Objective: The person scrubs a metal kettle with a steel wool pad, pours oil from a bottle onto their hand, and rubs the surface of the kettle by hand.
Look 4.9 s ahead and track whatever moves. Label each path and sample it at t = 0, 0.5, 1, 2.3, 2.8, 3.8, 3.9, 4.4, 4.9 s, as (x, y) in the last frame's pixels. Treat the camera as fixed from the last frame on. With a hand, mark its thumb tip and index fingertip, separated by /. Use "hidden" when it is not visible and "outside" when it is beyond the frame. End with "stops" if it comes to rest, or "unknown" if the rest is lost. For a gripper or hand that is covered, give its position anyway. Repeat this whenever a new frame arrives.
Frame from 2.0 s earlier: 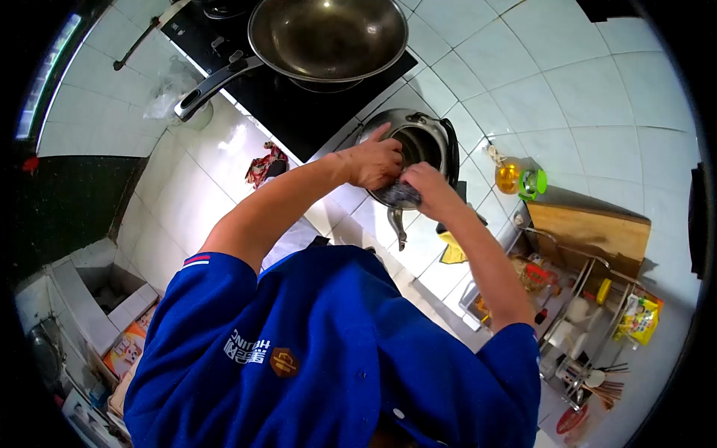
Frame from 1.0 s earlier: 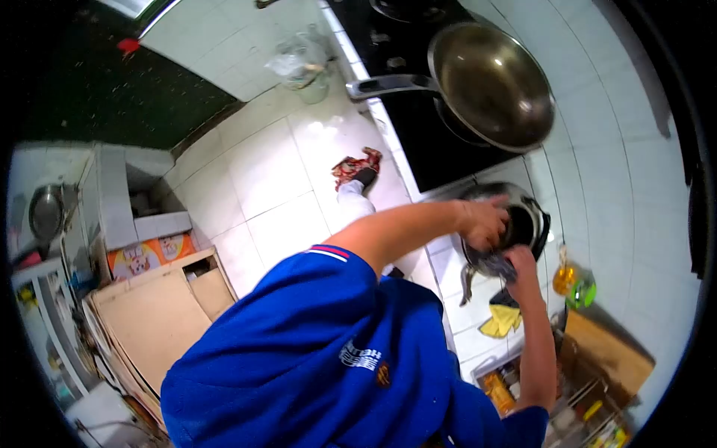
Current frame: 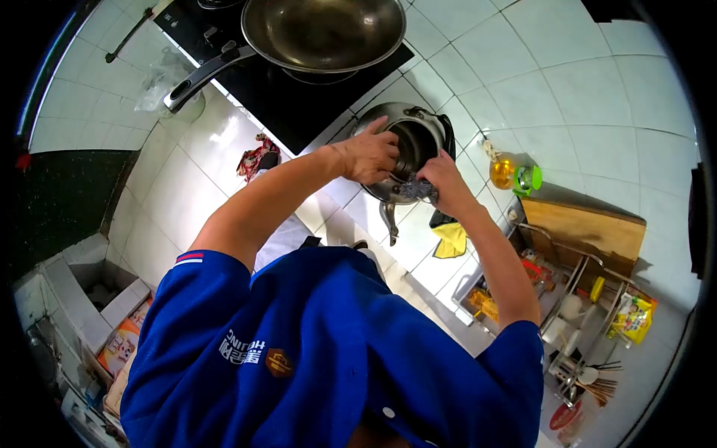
metal kettle: (403, 150) (405, 149) (408, 152) (409, 157) (413, 155) (416, 162) stops
steel wool pad: (418, 189) (390, 189) (416, 193) (418, 196) (408, 198) (398, 197) (417, 200) (407, 199) (422, 202)
left hand: (382, 176)/(383, 172) (383, 175)/(386, 170) (383, 177)/(384, 172) (383, 178)/(388, 177) (389, 182)/(388, 177) (392, 184)/(394, 180) (389, 184)/(392, 179) (387, 187)/(390, 180) (388, 185)/(396, 181)
right hand: (425, 189)/(419, 179) (398, 191)/(393, 177) (422, 194)/(418, 181) (424, 196)/(423, 184) (423, 201)/(417, 188) (404, 203)/(406, 189) (421, 205)/(422, 193) (409, 204)/(412, 191) (422, 210)/(426, 193)

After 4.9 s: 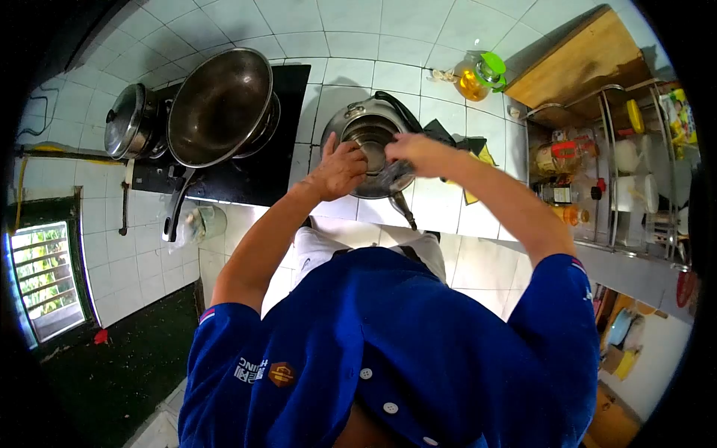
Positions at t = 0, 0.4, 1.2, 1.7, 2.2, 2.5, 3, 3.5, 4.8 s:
metal kettle: (370, 143) (376, 147) (376, 145) (385, 151) (388, 153) (391, 145) (395, 150) (398, 140) (395, 158)
steel wool pad: (397, 171) (402, 171) (387, 180) (406, 180) (407, 180) (362, 171) (396, 185) (373, 170) (454, 204)
left hand: (359, 180)/(365, 171) (358, 182)/(361, 165) (354, 194)/(360, 158) (352, 192)/(367, 163) (341, 174)/(366, 151) (341, 172)/(363, 151) (347, 185)/(376, 157) (369, 186)/(382, 142) (362, 196)/(369, 166)
right hand: (404, 178)/(393, 162) (407, 183)/(400, 163) (397, 183)/(388, 170) (415, 181)/(404, 167) (414, 185)/(403, 169) (378, 177)/(372, 159) (401, 186)/(398, 173) (383, 173)/(380, 158) (443, 204)/(454, 195)

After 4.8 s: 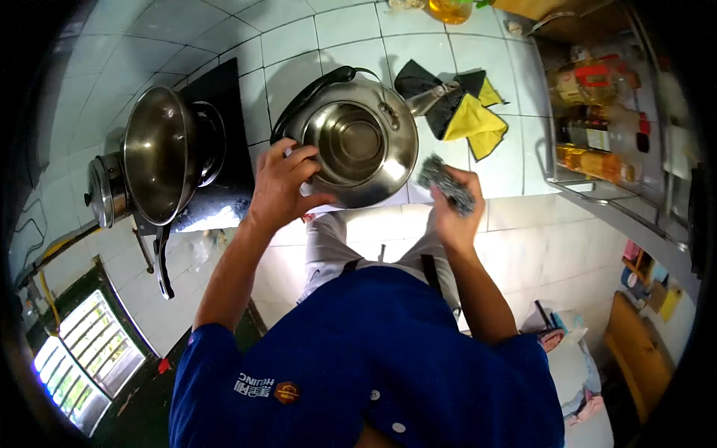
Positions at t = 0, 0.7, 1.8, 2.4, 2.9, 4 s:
metal kettle: (352, 141) (350, 135) (336, 140) (337, 139) (338, 141) (342, 155)
steel wool pad: (446, 185) (428, 184) (365, 141) (334, 124) (347, 122) (361, 130)
left hand: (324, 202)/(318, 167) (382, 180)/(376, 167) (379, 177)/(372, 177) (385, 181)/(376, 178) (382, 177)/(379, 169) (368, 207)/(366, 199)
right hand: (431, 187)/(444, 171) (411, 187)/(421, 164) (385, 152)/(383, 143) (356, 123)/(347, 107) (367, 124)/(367, 117) (373, 141)/(377, 121)

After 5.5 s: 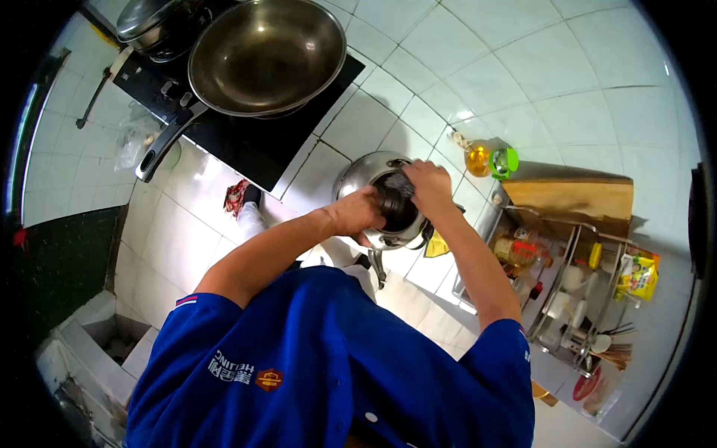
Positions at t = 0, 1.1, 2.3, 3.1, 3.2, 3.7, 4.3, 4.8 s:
metal kettle: (383, 199) (385, 199) (385, 196) (383, 187) (383, 186) (383, 176) stops
steel wool pad: (400, 183) (405, 186) (379, 189) (408, 177) (411, 192) (409, 182) (411, 175) (405, 166)
left hand: (366, 248)/(373, 228) (361, 247)/(368, 228) (366, 242)/(374, 224) (373, 238)/(375, 221) (377, 239)/(373, 224) (392, 231)/(385, 215) (377, 230)/(363, 211) (388, 217)/(379, 214)
right hand: (414, 191)/(406, 176) (415, 197)/(408, 174) (391, 187)/(382, 169) (413, 194)/(421, 183) (413, 207)/(423, 199) (413, 196)/(419, 194) (415, 191)/(422, 186) (416, 182)/(421, 180)

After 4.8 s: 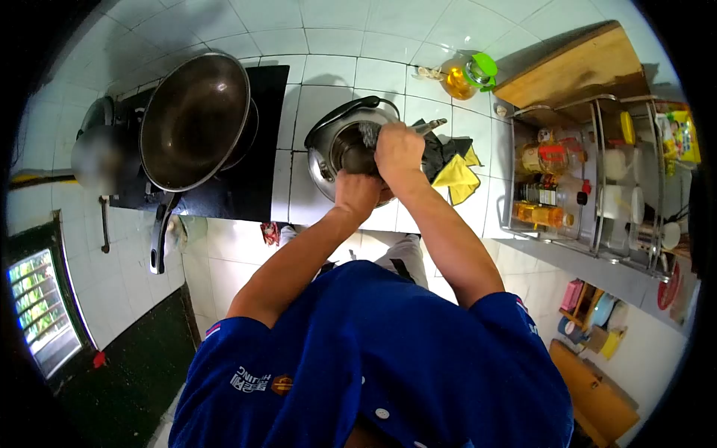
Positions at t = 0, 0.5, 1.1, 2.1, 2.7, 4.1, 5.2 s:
metal kettle: (357, 151) (360, 151) (357, 150) (354, 154) (348, 152) (340, 161) (376, 175)
steel wool pad: (369, 134) (383, 157) (376, 142) (380, 152) (370, 126) (412, 182) (437, 236)
left hand: (381, 191)/(372, 192) (380, 188)/(372, 190) (383, 189)/(376, 192) (383, 193)/(371, 193) (387, 188)/(370, 186) (383, 197)/(374, 188) (391, 221)/(386, 192)
right hand: (388, 144)/(392, 139) (394, 163)/(397, 158) (388, 148)/(393, 142) (388, 164)/(393, 158) (382, 143)/(388, 137) (406, 185)/(417, 171) (432, 231)/(443, 214)

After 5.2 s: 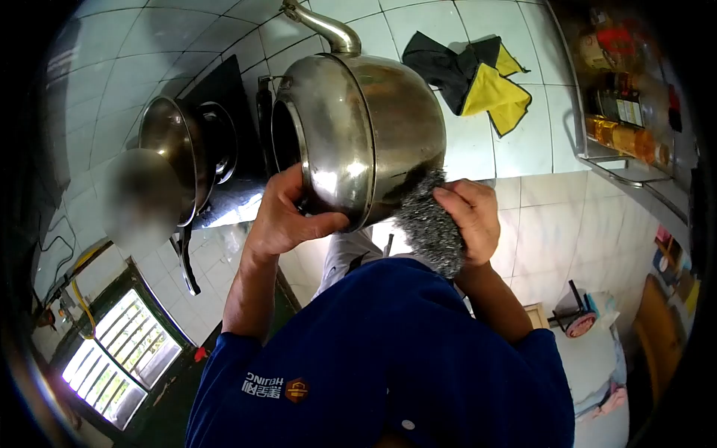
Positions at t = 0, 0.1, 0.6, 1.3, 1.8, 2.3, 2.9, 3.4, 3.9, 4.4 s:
metal kettle: (355, 137) (356, 141) (356, 136) (358, 124) (351, 116) (353, 119) (369, 122) stops
steel wool pad: (430, 224) (420, 224) (407, 196) (444, 173) (415, 166) (387, 135) (389, 128) (406, 141) hidden hidden
left hand: (345, 222)/(339, 176) (344, 219)/(339, 177) (354, 187)/(344, 157) (412, 175)/(391, 160) (402, 173)/(385, 155) (379, 149)/(367, 112) (397, 151)/(361, 110) (398, 155)/(383, 123) (482, 274)/(489, 261) (491, 299)/(489, 292)
right hand: (426, 214)/(435, 188) (414, 219)/(424, 192) (393, 214)/(417, 174) (435, 181)/(445, 156) (409, 177)/(430, 138) (398, 172)/(401, 134) (511, 258)/(511, 244) (530, 311)/(533, 306) (559, 324)/(561, 323) (576, 312)/(581, 306)

